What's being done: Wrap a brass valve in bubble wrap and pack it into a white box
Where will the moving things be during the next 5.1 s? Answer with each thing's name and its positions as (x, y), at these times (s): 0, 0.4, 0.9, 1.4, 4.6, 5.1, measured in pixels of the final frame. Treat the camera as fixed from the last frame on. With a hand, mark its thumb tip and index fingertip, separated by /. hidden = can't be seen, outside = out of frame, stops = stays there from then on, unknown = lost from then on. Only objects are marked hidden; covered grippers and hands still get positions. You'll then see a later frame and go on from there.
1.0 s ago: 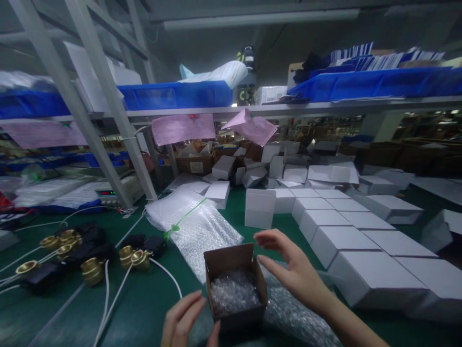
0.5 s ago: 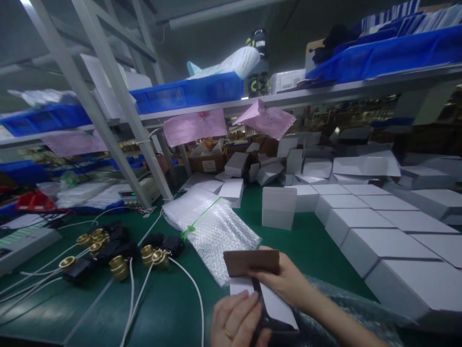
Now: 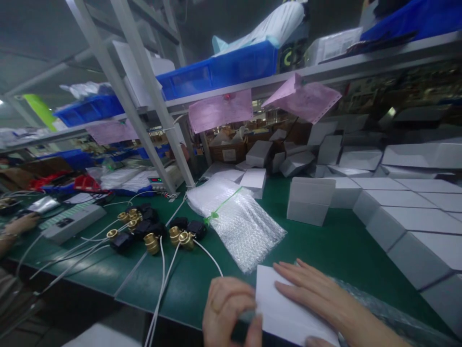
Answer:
white cardboard box: (292, 308) (286, 319) (284, 314) (282, 309) (342, 202) (342, 202)
brass valve with black actuator: (192, 234) (192, 234) (192, 234) (192, 234) (211, 254) (235, 275)
brass valve with black actuator: (177, 229) (177, 229) (177, 229) (177, 229) (198, 243) (216, 255)
left hand: (258, 311)/(261, 307) outside/(290, 298) outside/(293, 307) (283, 340)/(297, 323) (220, 260)/(212, 242) unknown
right hand: outside/(280, 290) (299, 344)/(277, 305) (307, 342)/(279, 308) (295, 334)/(277, 305) unknown

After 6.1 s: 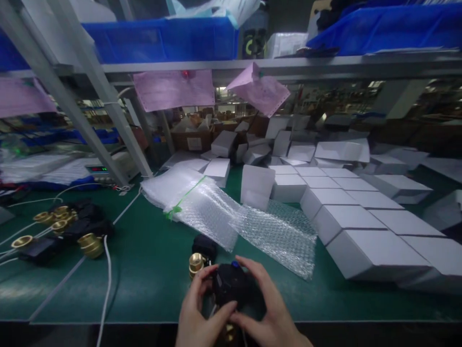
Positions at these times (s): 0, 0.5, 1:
brass valve with black actuator: (232, 294) (228, 294) (228, 320)
left hand: (229, 298)/(215, 268) (217, 307)/(210, 278) (228, 335)/(225, 291)
right hand: (234, 306)/(240, 263) (237, 316)/(233, 277) (228, 328)/(232, 294)

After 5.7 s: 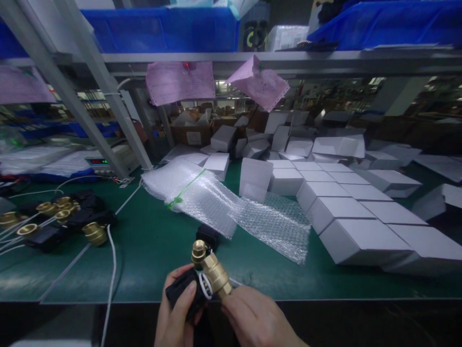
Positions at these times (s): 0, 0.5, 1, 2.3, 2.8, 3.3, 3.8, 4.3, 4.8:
brass valve with black actuator: (199, 287) (199, 285) (204, 287) (221, 276) (225, 287) (235, 281) (297, 248) (346, 251) (292, 259)
brass valve with black actuator: (204, 243) (204, 243) (204, 243) (204, 243) (204, 243) (204, 243) (193, 236) (172, 247) (172, 247)
bubble wrap bag: (274, 226) (274, 226) (274, 226) (274, 226) (274, 226) (274, 226) (274, 226) (265, 223) (251, 239)
right hand: (227, 308)/(219, 319) (218, 292)/(223, 304) (223, 290)/(228, 304) (244, 277)/(243, 291) (248, 290)/(250, 299) (245, 296)/(240, 275) (309, 256)/(298, 244) (347, 266)/(353, 256) (302, 272)/(302, 253)

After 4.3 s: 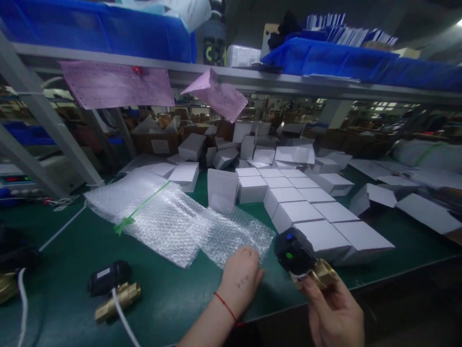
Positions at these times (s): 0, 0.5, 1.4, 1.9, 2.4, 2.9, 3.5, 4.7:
brass valve with black actuator: (302, 258) (256, 276) (228, 268) (220, 269) (220, 268) (227, 276) (236, 279) (292, 263)
bubble wrap bag: (235, 236) (218, 259) (242, 304) (251, 305) (255, 290) (247, 283) (242, 271) (292, 263)
white cardboard box: (222, 191) (222, 191) (222, 191) (222, 191) (222, 191) (222, 191) (222, 191) (225, 230)
left hand: (257, 268)/(260, 265) (229, 264)/(223, 272) outside/(264, 322) (222, 340)/(232, 340) (217, 308)/(238, 294) (225, 285)/(226, 265) (239, 276)/(230, 279) (204, 224)/(211, 231)
right hand: (303, 276)/(309, 261) (266, 288)/(265, 267) (231, 268)/(230, 255) (232, 273)/(228, 260) (295, 266)/(287, 264) (242, 275)/(245, 297) (254, 290)/(241, 267) (277, 267)/(285, 254)

